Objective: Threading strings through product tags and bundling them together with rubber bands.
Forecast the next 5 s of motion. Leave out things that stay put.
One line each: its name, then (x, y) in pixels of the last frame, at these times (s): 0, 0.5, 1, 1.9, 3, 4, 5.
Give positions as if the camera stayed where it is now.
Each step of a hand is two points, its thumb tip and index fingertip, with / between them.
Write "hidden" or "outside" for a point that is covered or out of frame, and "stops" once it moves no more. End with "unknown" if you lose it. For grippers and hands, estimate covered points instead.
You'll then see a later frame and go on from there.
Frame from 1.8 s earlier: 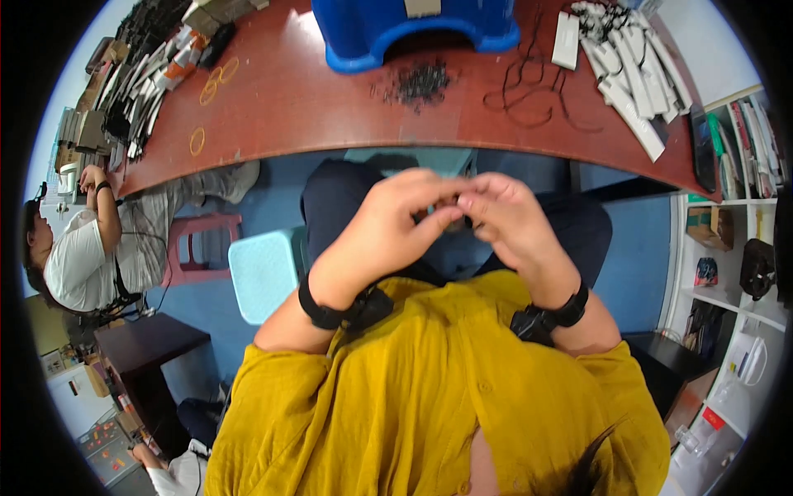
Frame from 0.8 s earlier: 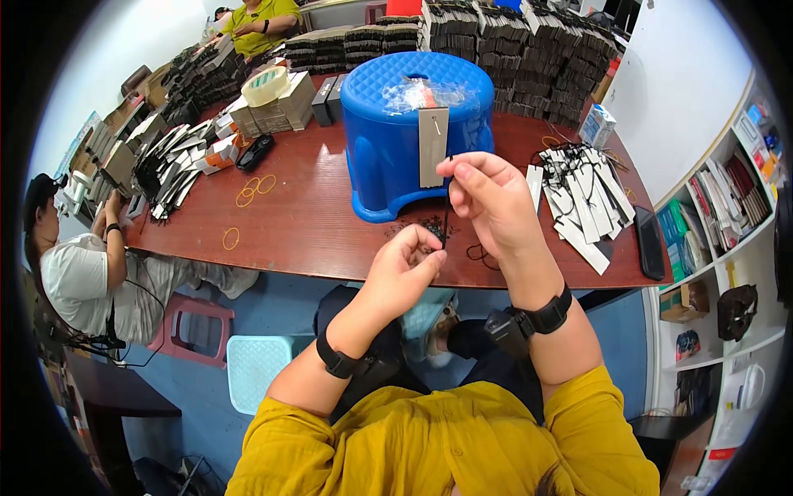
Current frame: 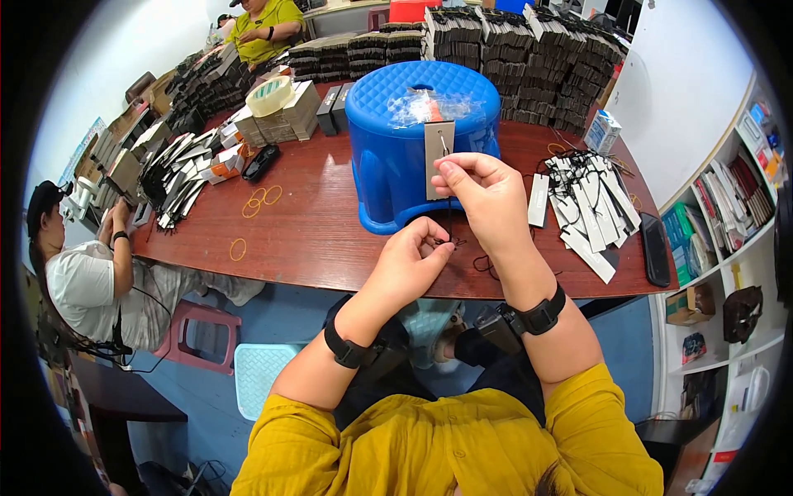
stack of white product tags: (437, 155) (437, 155) (439, 165) (441, 181) hidden (461, 378) (459, 359)
black string: (450, 213) (446, 151) (447, 157) (453, 164) (468, 329) (428, 402) (422, 398)
left hand: (449, 246)/(443, 244) (434, 206)/(427, 185) (435, 160)/(428, 150) (441, 156)/(443, 160) (451, 352)/(472, 332) (396, 380)/(399, 382) (383, 384)/(386, 382)
right hand: (444, 164)/(437, 161) (454, 154)/(449, 157) (450, 160)/(445, 175) (456, 161)/(456, 188) (457, 335)/(469, 319) (446, 415)/(454, 414) (462, 420)/(472, 404)

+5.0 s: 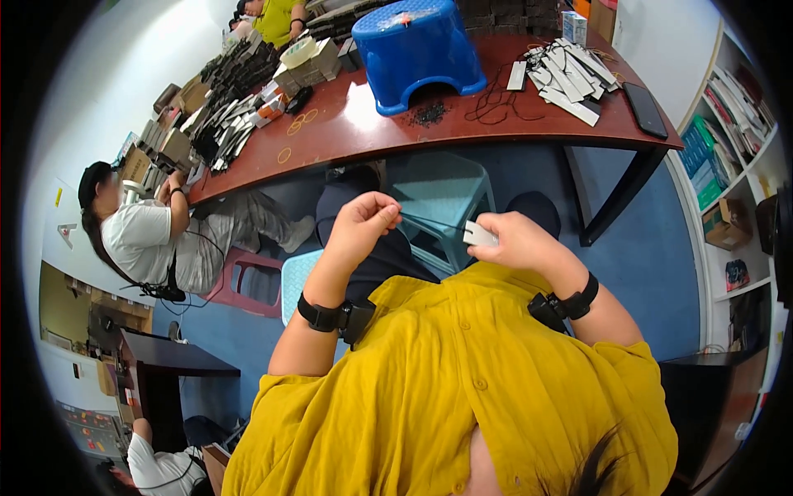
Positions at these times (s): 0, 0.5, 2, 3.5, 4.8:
blue plastic stool: (415, 52) (415, 52) (230, 102) (262, 120) (262, 120)
stack of white product tags: (483, 236) (518, 223) (501, 206) (480, 127) (353, 123)
bunch of loose black strings: (496, 102) (496, 102) (496, 102) (496, 102) (493, 77)
left hand: (394, 205)/(398, 208) (402, 82)/(415, 89) (213, 156)/(224, 134) (492, 158)/(496, 144) (349, 113)/(354, 114)
right hand: (474, 251)/(483, 239) (503, 235)/(509, 234) (488, 217)/(497, 216) (466, 123)/(471, 117) (498, 59)/(497, 57)

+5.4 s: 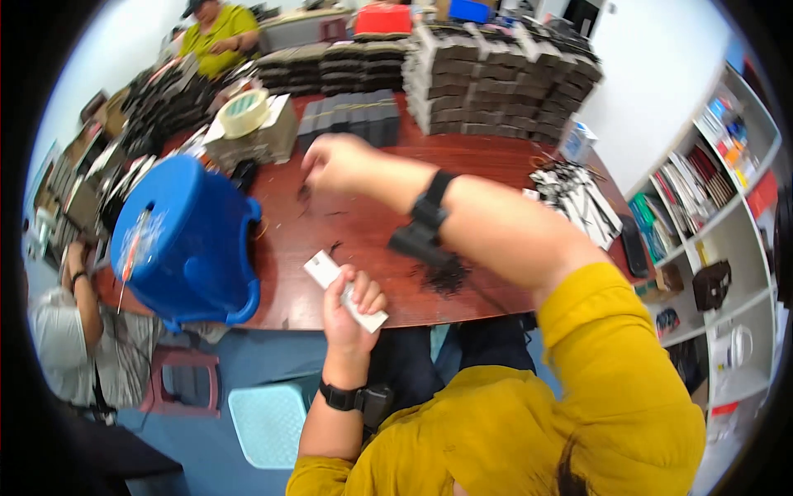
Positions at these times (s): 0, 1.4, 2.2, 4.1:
stack of white product tags: (344, 291) (438, 277) (366, 242) (480, 280)
bunch of loose black strings: (305, 195) (298, 220) stops
left hand: (339, 275)/(347, 279) (436, 261)/(443, 261) (359, 212)/(369, 217) (482, 255)/(487, 257)
right hand: (314, 181)/(313, 167) (458, 303)/(468, 273) (392, 281)/(392, 240) (567, 273)/(572, 266)

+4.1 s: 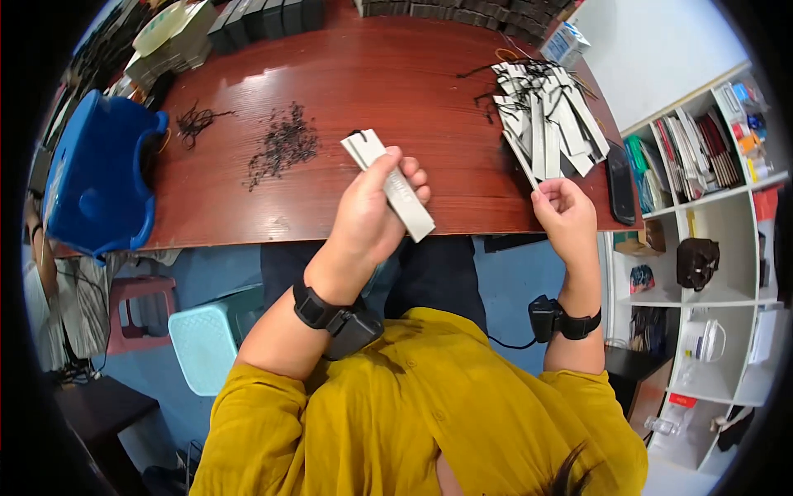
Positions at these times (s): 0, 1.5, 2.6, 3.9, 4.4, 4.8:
stack of white product tags: (389, 185) (396, 170) (403, 165) (395, 173) stops
left hand: (393, 150)/(402, 154) (391, 136)/(407, 140) (402, 132)/(421, 125) (402, 147)/(406, 135) (399, 145)/(403, 134) (393, 138)/(410, 135)
right hand: (526, 193)/(535, 186) (489, 147)/(518, 130) (431, 180)/(434, 157) (556, 148)/(582, 141) (520, 144)/(513, 135) (473, 125)/(459, 90)

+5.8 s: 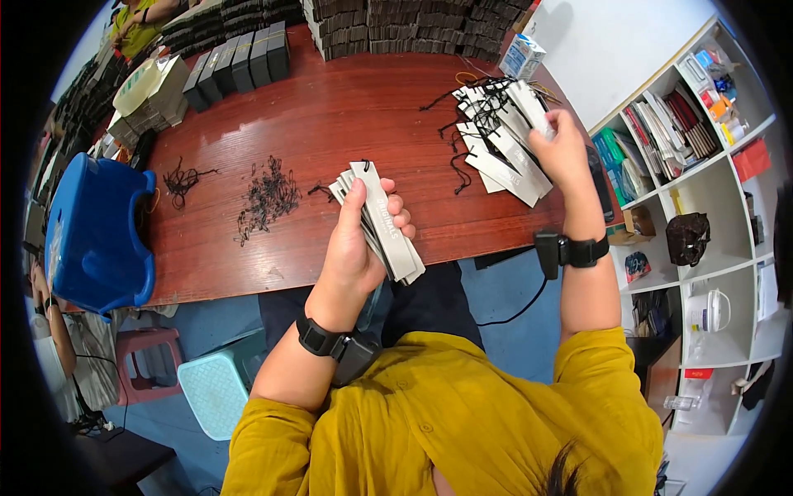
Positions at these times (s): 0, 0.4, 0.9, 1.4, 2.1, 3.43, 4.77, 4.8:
stack of white product tags: (378, 223) (379, 224) (382, 224) (379, 225) (389, 201) (406, 148) (313, 122) (328, 134)
left hand: (353, 179)/(387, 185) (355, 181)/(390, 186) (357, 180)/(394, 186) (357, 181)/(393, 187) (395, 164)/(402, 164) (411, 170)/(384, 131) (282, 139)/(299, 94) (292, 148)/(315, 101)
right hand: (533, 130)/(547, 119) (536, 120)/(554, 109) (522, 135)/(542, 117) (538, 114)/(551, 108) (430, 163)/(428, 165) (373, 200)/(389, 165) (398, 190)/(434, 87) (393, 183)/(429, 79)

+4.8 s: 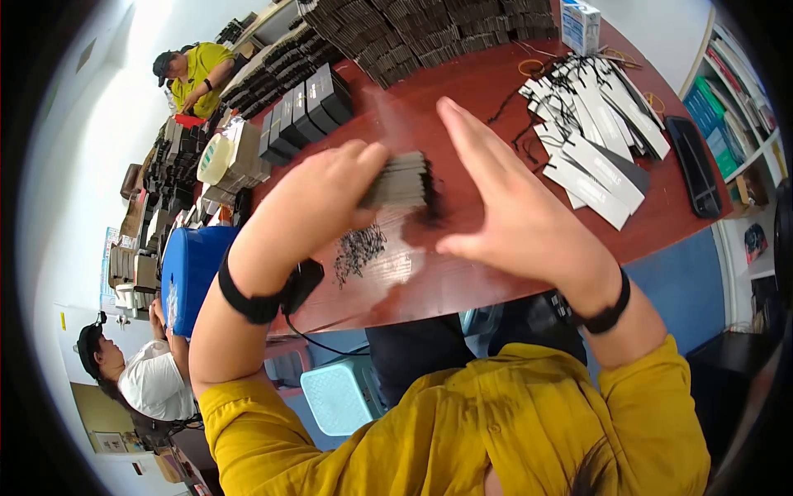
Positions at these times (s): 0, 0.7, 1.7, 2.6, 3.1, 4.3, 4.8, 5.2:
stack of white product tags: (390, 182) (374, 202) (386, 203) (361, 185) (407, 169) (326, 144) stops
left hand: (359, 203)/(367, 155) (358, 227)/(371, 184) (357, 204)/(381, 170) (338, 209)/(358, 160) (367, 188)/(401, 143) (325, 161)/(322, 132) (319, 157)/(320, 128) (317, 161)/(314, 125)
right hand: (456, 228)/(456, 114) (477, 205)/(473, 180) (456, 185)/(429, 190) (478, 166)/(491, 179) (439, 213)/(440, 185) (466, 200)/(466, 190) (467, 198)/(470, 195) (466, 199)/(469, 197)

